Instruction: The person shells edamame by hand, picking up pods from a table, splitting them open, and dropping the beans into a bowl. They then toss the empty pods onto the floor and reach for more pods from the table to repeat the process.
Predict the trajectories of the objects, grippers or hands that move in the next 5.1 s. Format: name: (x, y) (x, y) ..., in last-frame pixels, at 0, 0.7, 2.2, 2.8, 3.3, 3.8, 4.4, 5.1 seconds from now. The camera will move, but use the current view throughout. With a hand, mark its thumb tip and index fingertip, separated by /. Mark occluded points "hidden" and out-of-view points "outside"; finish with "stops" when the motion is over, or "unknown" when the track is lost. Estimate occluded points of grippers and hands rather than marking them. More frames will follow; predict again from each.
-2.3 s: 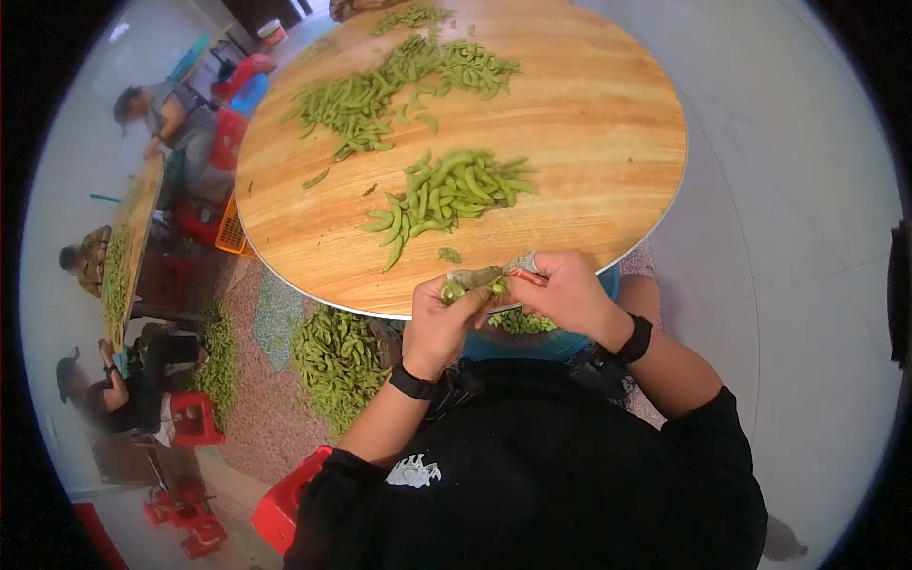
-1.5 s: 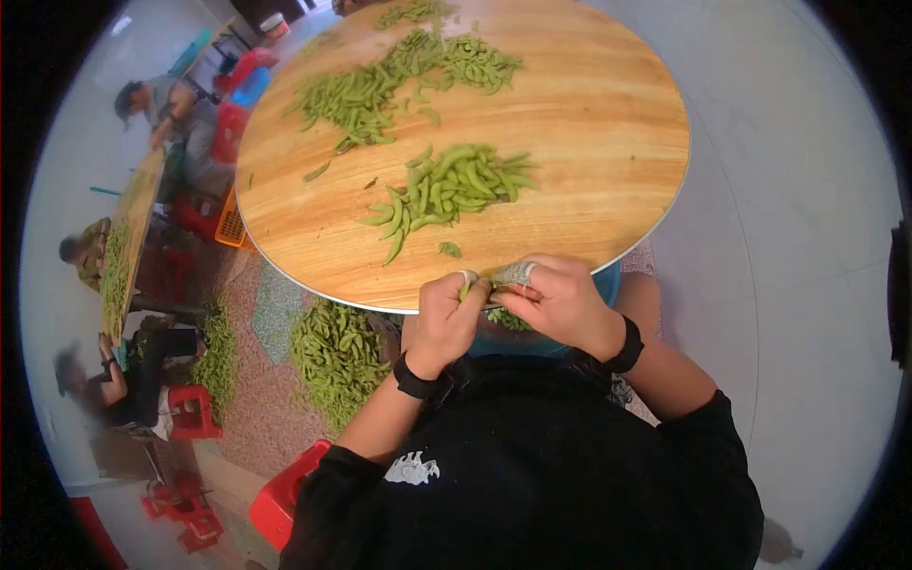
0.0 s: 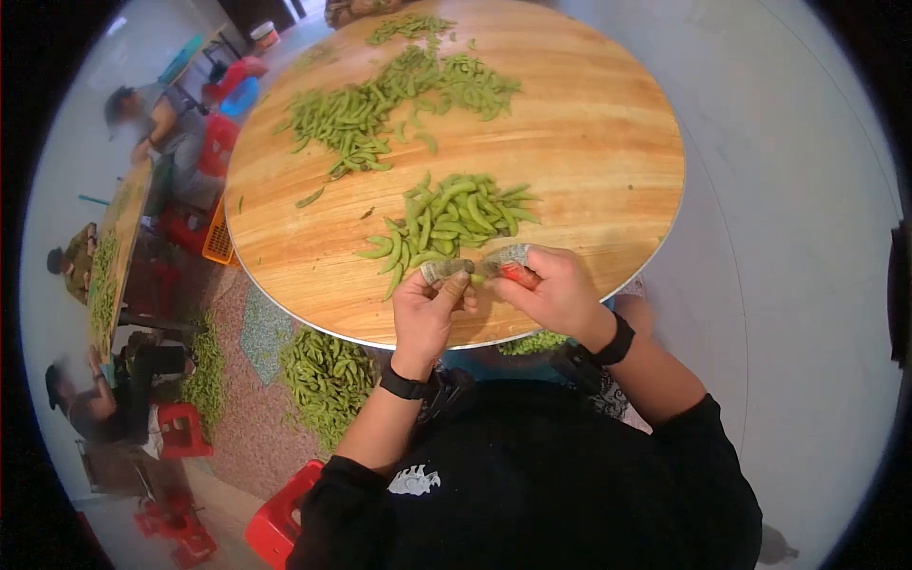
small red blade tool: (520, 275) (546, 306) (529, 338) hidden hidden hidden hidden (541, 323)
green edamame pod: (475, 278) (509, 312) (496, 333) (457, 338) (465, 335) (474, 331) (473, 327) (490, 305)
left hand: (461, 275)/(467, 265) (499, 314)/(501, 304) (491, 336)/(491, 317) (445, 311)/(465, 302) (487, 344)/(493, 341) (474, 325)/(485, 311) (455, 305)/(466, 294) (454, 293)/(469, 285)
right hand: (503, 285)/(516, 278) (526, 318)/(532, 319) (516, 337)/(523, 330) (553, 231)/(551, 229) (529, 348)/(531, 343) (682, 433)/(678, 433) (734, 242)/(722, 248) (521, 327)/(536, 333)

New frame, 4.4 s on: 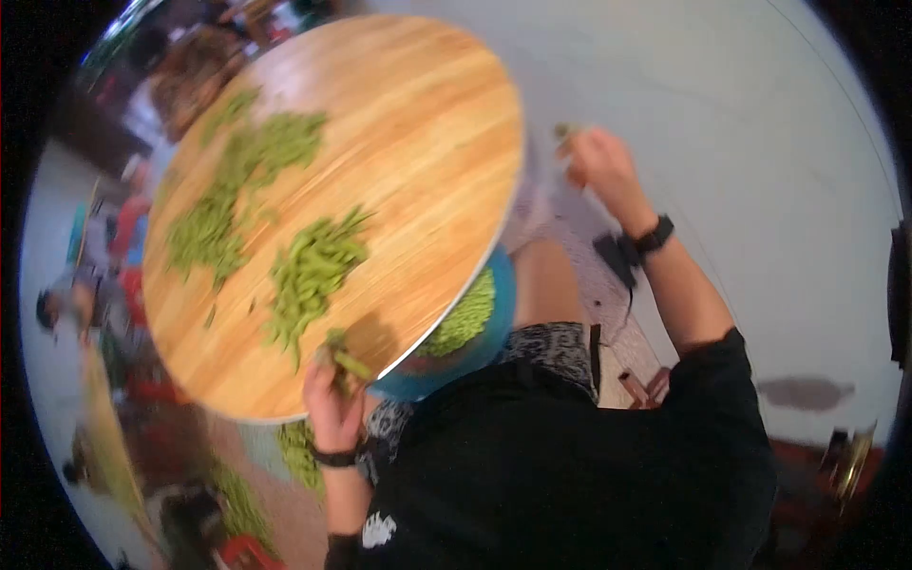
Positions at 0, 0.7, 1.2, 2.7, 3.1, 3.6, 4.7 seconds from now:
small red blade tool: hidden (385, 339) (377, 345) (380, 340) (379, 347) (390, 332) (454, 348)
green edamame pod: (352, 366) (335, 347) (356, 369) (346, 345) (357, 366) (352, 347) (432, 351)
left hand: (325, 356)/(332, 341) (303, 353)/(313, 339) (325, 361)/(334, 350) (325, 345)/(327, 333) (330, 361)/(334, 349) (361, 352)/(357, 351) (434, 358)/(423, 366)
right hand: (571, 138)/(563, 151) (368, 353)/(389, 350) (361, 362)/(378, 372) (371, 349)/(391, 341) (375, 364)/(390, 373) (387, 342)/(400, 338) (436, 361)/(447, 362)

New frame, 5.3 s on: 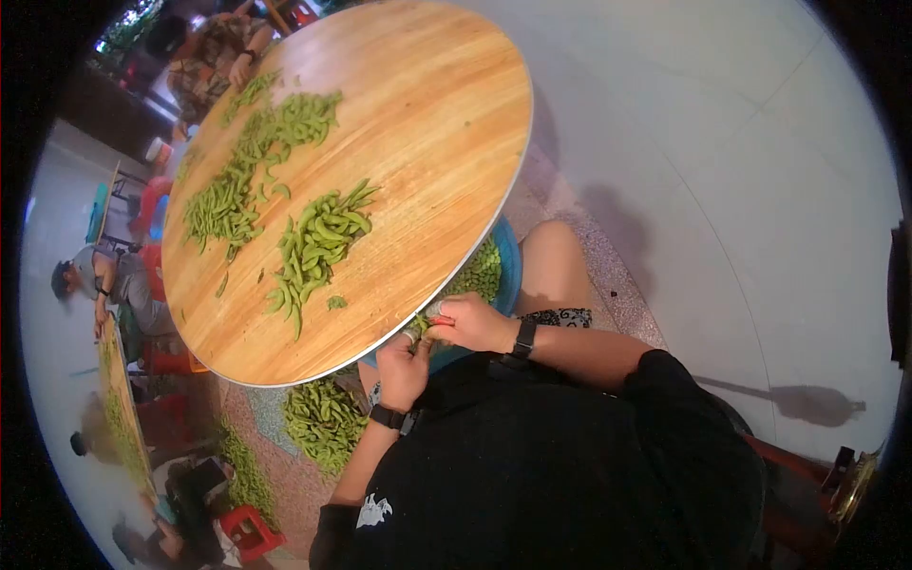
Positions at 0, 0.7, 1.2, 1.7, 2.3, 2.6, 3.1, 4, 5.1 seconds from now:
small red blade tool: (443, 321) (425, 338) (410, 352) (377, 325) (339, 292) (323, 276) (343, 295) (377, 275) (388, 299)
green edamame pod: (420, 328) (367, 339) (402, 387) (327, 381) (310, 326) (280, 325) (270, 337) (310, 324) hidden
green edamame pod: hidden hidden hidden hidden hidden (303, 294) (305, 299) (336, 296) (369, 325)
left hand: (425, 332)/(418, 336) (372, 337)/(384, 340) (393, 386)/(405, 386) (329, 392)/(330, 359) (306, 302)/(311, 300) (289, 297)/(292, 295) (282, 305)/(290, 294) (341, 300)/(339, 292) (378, 322)/(375, 314)
right hand: (433, 331)/(449, 322) (376, 337)/(364, 320) (406, 375)/(415, 355) (328, 299)/(328, 291) (310, 269)/(311, 258) (309, 292)/(323, 288) (329, 305)/(345, 298) (363, 287)/(379, 287) (382, 321)/(382, 300)

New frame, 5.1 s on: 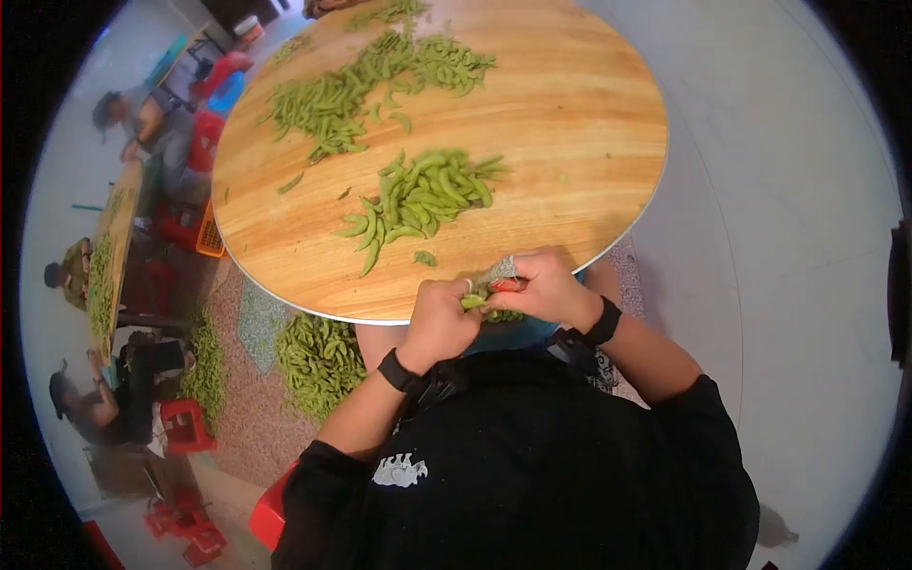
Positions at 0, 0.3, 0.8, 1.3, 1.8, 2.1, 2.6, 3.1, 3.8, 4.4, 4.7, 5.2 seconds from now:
small red blade tool: (506, 285) (548, 297) (575, 173) (550, 203) (515, 245) (488, 277) (507, 282) (514, 312) (513, 286) (505, 263) (510, 274) (518, 292)
green edamame pod: (475, 301) (452, 292) (336, 320) hidden hidden hidden hidden hidden hidden hidden hidden hidden
green edamame pod: (370, 258) (370, 258) (370, 258) (370, 258) (419, 265) (455, 279) (461, 271) (468, 290) (471, 264) (470, 264) (463, 278) (493, 304)
left hand: (485, 303)/(485, 293) (448, 300)/(454, 298) (333, 325)/(340, 301) (329, 317)/(310, 297) (406, 277)/(404, 264) (438, 283)/(443, 272) (434, 265)/(441, 256) (445, 283)/(449, 272) (466, 268)/(470, 274) (466, 275)/(465, 289) (470, 285)/(466, 290) (489, 320)/(472, 314)
right hand: (491, 303)/(498, 283) (532, 311)/(537, 294) (570, 175)/(577, 177) (506, 341)/(511, 332) (499, 293)/(503, 284) (475, 291)/(488, 292) (489, 289)/(501, 291) (488, 289)/(489, 309) (492, 268)/(498, 282) (494, 276)/(488, 258) (490, 293)/(484, 279) (505, 301)/(500, 287)

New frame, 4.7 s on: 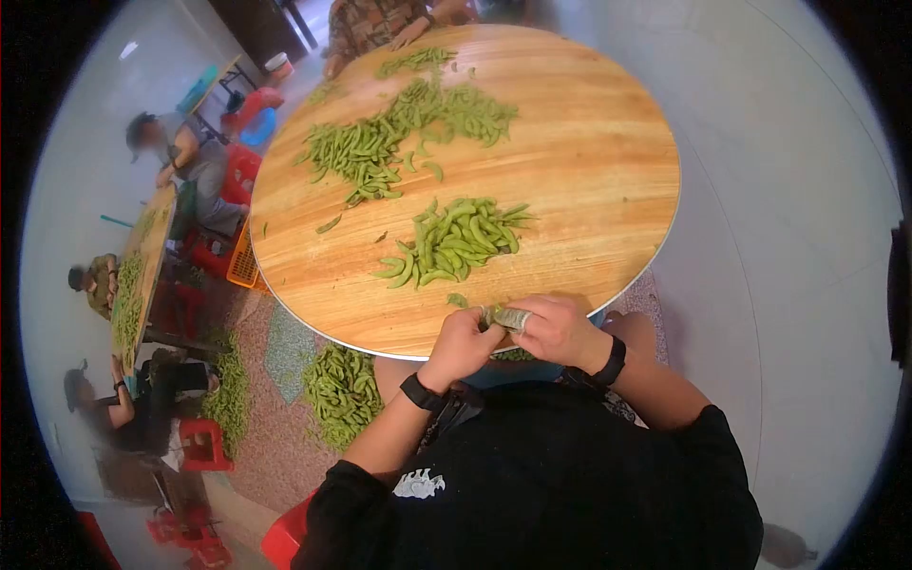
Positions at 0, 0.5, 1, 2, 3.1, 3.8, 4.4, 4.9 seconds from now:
small red blade tool: (535, 314) (542, 330) (528, 360) (579, 304) (548, 326) (556, 323) (562, 327) (559, 294)
green edamame pod: (492, 318) (520, 341) (339, 365) hidden hidden hidden hidden hidden
green edamame pod: hidden hidden hidden (427, 279) (508, 314) (510, 309) (514, 315) (510, 298)
left hand: (498, 324)/(494, 329) (516, 355)/(500, 350) (348, 368)/(340, 364) (407, 293)/(409, 283) (482, 306)/(489, 295) (480, 302)/(491, 294) (486, 309)/(496, 305) (528, 303)/(528, 305)
right hand: (516, 330)/(511, 317) (530, 339)/(525, 325) (527, 360)/(532, 359) (560, 310)/(558, 295) (534, 336)/(543, 341) (540, 328)/(546, 339) (542, 309)/(540, 329) (549, 304)/(561, 303)

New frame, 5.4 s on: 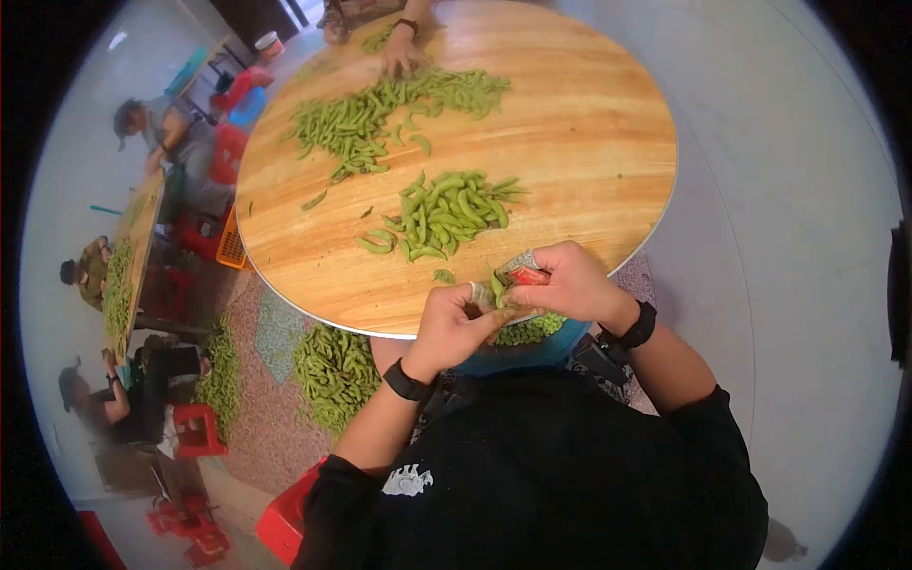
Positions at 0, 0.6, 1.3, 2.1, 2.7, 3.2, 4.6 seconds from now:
small red blade tool: (527, 276) (533, 301) (551, 317) (550, 287) (542, 293) hidden (533, 292)
green edamame pod: (497, 288) (509, 306) (524, 329) (523, 315) (511, 316) (448, 320) (444, 276)
left hand: (502, 306)/(497, 310) (507, 323)/(500, 310) (512, 341)/(509, 330) (516, 320)/(518, 314) (509, 305)/(513, 305) (447, 323)/(456, 319) (469, 268)/(471, 257)
right hand: (514, 290)/(533, 289) (525, 311)/(543, 306) (537, 332)/(545, 320) (532, 297)/(537, 302) (523, 307)/(518, 292) (525, 338)/(522, 322) (517, 294)/(534, 300)

